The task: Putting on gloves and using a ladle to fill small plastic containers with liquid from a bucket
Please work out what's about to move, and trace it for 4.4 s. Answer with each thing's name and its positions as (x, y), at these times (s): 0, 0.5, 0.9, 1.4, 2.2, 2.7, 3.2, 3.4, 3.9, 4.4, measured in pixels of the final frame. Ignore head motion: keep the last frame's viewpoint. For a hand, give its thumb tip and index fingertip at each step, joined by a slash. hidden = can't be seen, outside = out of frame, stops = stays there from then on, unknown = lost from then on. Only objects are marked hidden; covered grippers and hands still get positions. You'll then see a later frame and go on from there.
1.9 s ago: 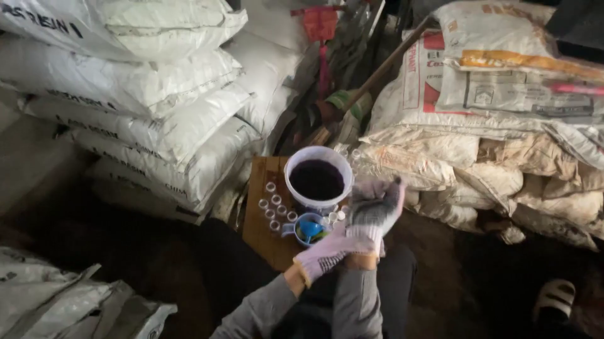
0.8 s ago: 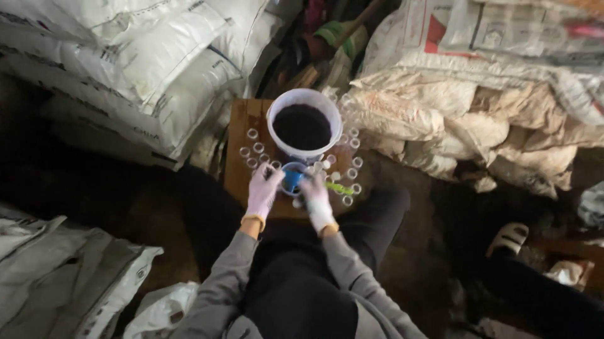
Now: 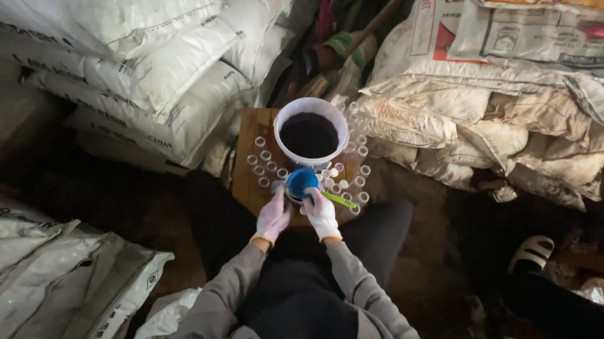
blue plastic funnel: (302, 183) (305, 181) (304, 182) (303, 183) (267, 179) (262, 182) (259, 194) (273, 199) (276, 183) (282, 167)
green plastic ladle: (335, 198) (335, 198) (335, 198) (335, 198) (335, 198) (335, 198) (335, 198) (335, 198) (324, 189) (316, 185)
small clear plastic bottle: (263, 183) (263, 183) (263, 183) (263, 183) hidden hidden hidden hidden hidden (280, 186)
left hand: (290, 208)/(286, 187) (288, 202)/(287, 194) (262, 197)/(253, 191) (273, 197)/(259, 190) (270, 196)/(263, 193) (269, 199)/(261, 192) (276, 193)/(253, 191) (279, 194)/(268, 182) (280, 176)/(269, 167) (292, 189)/(282, 181)
right hand: (303, 201)/(305, 194) (303, 198)/(306, 193) (304, 198)/(306, 193) (304, 200)/(306, 195) (270, 196)/(271, 190) (268, 201)/(266, 185) (305, 202)/(304, 201) (306, 198)/(309, 203) (321, 189)/(328, 189) (321, 186)/(325, 184)

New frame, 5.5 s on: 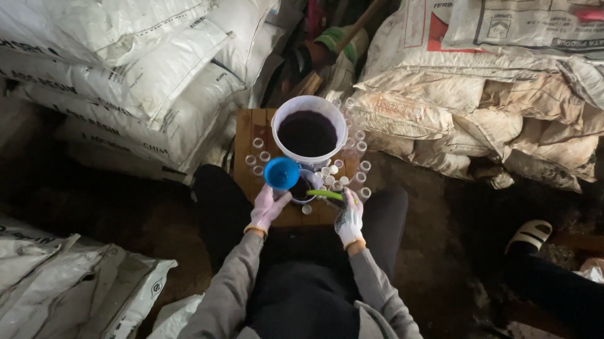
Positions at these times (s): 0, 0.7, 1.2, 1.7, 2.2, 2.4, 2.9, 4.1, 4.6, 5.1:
green plastic ladle: (319, 193) (315, 196) (305, 197) (319, 196) (321, 191) (315, 191) (314, 198) (319, 175) (320, 170) (332, 183)
right hand: (347, 187)/(344, 189) (315, 211)/(314, 204) (301, 215)/(302, 209) (338, 190)/(336, 190) (332, 209)/(325, 202) (318, 219)/(312, 212) (320, 210)/(316, 203) (356, 204)/(351, 197) (364, 229)/(352, 213) (351, 203)/(345, 193)

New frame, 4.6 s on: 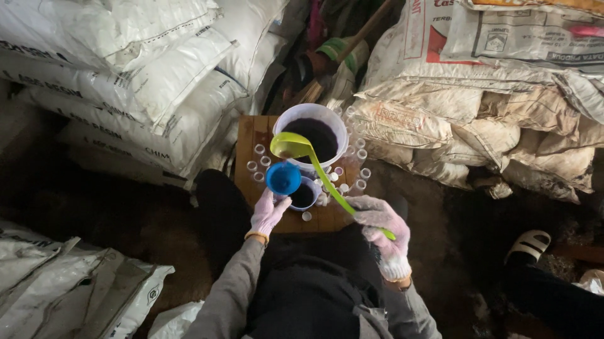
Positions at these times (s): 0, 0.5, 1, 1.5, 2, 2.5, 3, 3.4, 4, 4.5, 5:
green plastic ladle: (320, 172) (332, 186) (312, 197) (318, 200) (322, 194) (318, 191) (312, 193) (312, 201) (319, 202) (322, 200) (317, 202)
right hand: (363, 232)/(351, 217) (349, 207)/(344, 198) (311, 210)/(311, 202) (334, 192)/(332, 191) (351, 194)/(348, 194) (333, 204)/(331, 199) (321, 216)/(317, 207) (313, 210)/(315, 202) (333, 198)/(326, 195) (335, 203)/(327, 195) (328, 213)/(324, 203)

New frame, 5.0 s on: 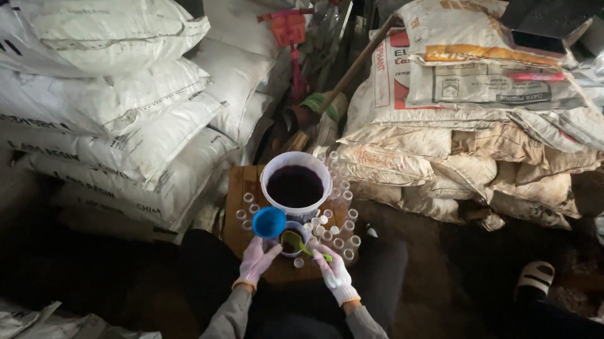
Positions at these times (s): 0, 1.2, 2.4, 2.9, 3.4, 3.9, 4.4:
green plastic ladle: (304, 247) (316, 248) (311, 254) (319, 245) (313, 240) (309, 241) (306, 249)
right hand: (316, 257)/(311, 247) (332, 249)/(325, 243) (318, 254)/(314, 248) (343, 249)/(333, 241) (338, 254)/(330, 247) (327, 256)/(320, 252) (311, 261)/(307, 253)

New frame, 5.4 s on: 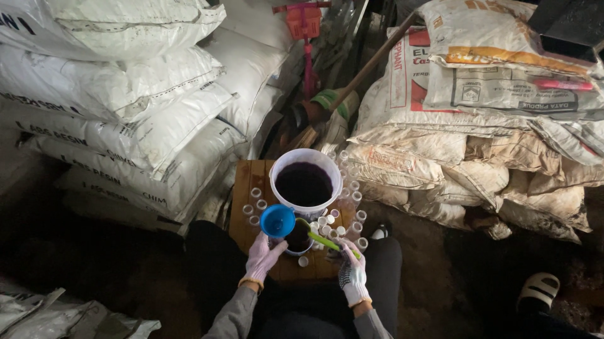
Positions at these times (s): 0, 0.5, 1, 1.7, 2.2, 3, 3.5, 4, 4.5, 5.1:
green plastic ladle: (320, 239) (316, 234) (314, 235) (314, 241) (339, 232) (316, 225) (319, 222) (329, 229) (306, 243) (313, 246)
right hand: (345, 245)/(336, 239) (342, 250)/(335, 246) (338, 250)/(333, 247) (338, 246)/(329, 240) (375, 244)/(365, 236) (344, 268)/(337, 252) (353, 274)/(345, 259) (344, 257)/(338, 249) (307, 264)/(305, 252) (324, 246)/(319, 239)

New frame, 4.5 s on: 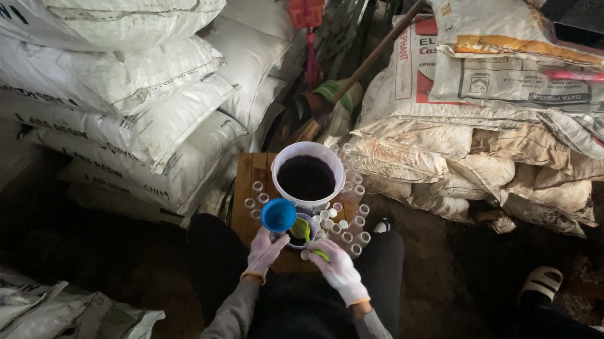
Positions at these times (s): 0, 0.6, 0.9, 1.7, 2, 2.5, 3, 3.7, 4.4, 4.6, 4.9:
green plastic ladle: (308, 237) (314, 240) (320, 238) (310, 234) (309, 236) (313, 241) (323, 236) (310, 237) (315, 244) (322, 242) (323, 234)
right hand: (308, 258)/(306, 246) (326, 239)/(321, 232) (337, 245)/(333, 235) (317, 257)/(312, 244) (312, 257)/(308, 246) (325, 243)/(319, 236) (348, 242)/(340, 236) (316, 260)/(312, 250) (327, 244)/(322, 236) (349, 243)/(342, 236) (342, 246)/(336, 238)

